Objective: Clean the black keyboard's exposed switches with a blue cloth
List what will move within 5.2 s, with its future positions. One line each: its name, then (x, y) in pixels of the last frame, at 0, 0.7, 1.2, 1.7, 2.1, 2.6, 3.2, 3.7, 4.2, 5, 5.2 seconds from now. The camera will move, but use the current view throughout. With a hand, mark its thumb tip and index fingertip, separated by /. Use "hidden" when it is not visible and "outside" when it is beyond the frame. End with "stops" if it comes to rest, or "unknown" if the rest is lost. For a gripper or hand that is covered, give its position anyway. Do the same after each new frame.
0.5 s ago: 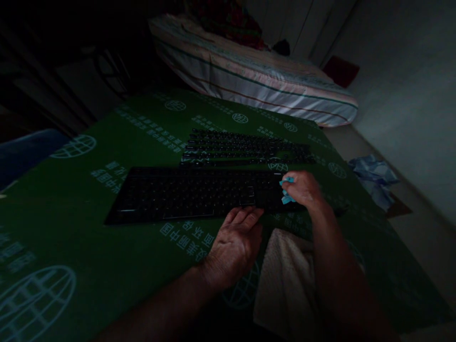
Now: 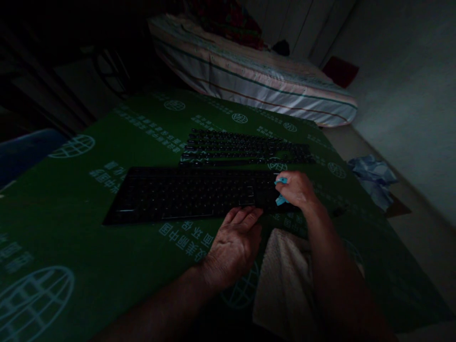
small blue cloth: (281, 192) (289, 192) (296, 190) (294, 191) (292, 192) (286, 192) (284, 188) (291, 190) (293, 193) stops
right hand: (279, 185)/(276, 184) (286, 185)/(282, 184) (293, 183)/(288, 181) (292, 186)/(285, 183) (289, 186)/(283, 184) (283, 185)/(280, 184) (282, 180)/(279, 179) (285, 183)/(283, 181) (284, 180)/(284, 184) (285, 186)/(281, 184) (286, 187)/(281, 186)

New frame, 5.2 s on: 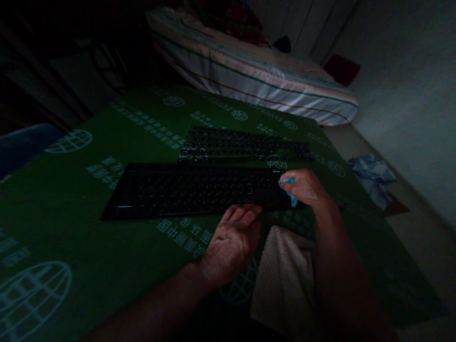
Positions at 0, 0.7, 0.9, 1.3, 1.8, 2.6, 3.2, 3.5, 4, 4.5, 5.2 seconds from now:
small blue cloth: (291, 192) (293, 196) (292, 195) (293, 196) (296, 202) (299, 202) (291, 195) (290, 195) (290, 195) (286, 195) (287, 196)
right hand: (285, 184)/(280, 184) (285, 190)/(280, 190) (285, 188)/(280, 189) (284, 189)/(280, 190) (286, 194)/(282, 196) (291, 196)/(286, 197) (287, 189)/(279, 189) (286, 189)/(278, 189) (283, 188)/(277, 188) stops

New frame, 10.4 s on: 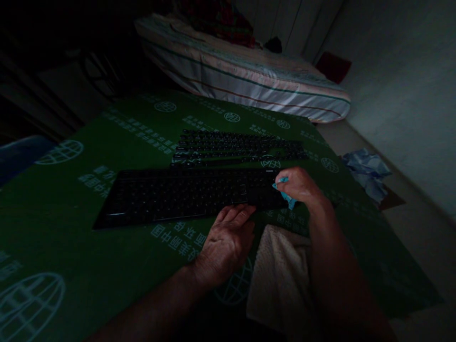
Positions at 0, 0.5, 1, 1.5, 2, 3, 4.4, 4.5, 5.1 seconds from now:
small blue cloth: (286, 194) (293, 193) (292, 194) (290, 194) (287, 195) (297, 193) (298, 191) (300, 192) (293, 192)
right hand: (280, 187)/(276, 187) (287, 186)/(282, 186) (286, 187)/(281, 186) (285, 187)/(278, 186) (282, 188)/(276, 187) (291, 185)/(285, 184) (294, 184)/(289, 184) (295, 185)/(289, 184) (291, 187)/(281, 186)

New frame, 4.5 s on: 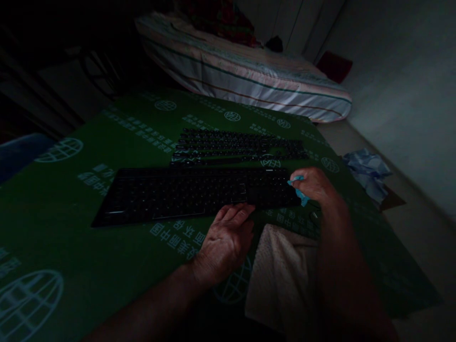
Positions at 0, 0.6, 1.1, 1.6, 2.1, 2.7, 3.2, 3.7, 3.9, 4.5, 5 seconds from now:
small blue cloth: (300, 192) (293, 192) (293, 193) (291, 192) (301, 191) (294, 190) (292, 192) stops
right hand: (295, 184)/(289, 183) (291, 186)/(282, 185) (288, 186)/(281, 186) (287, 186)/(279, 185) (299, 183)/(291, 183) (293, 185)/(284, 183) stops

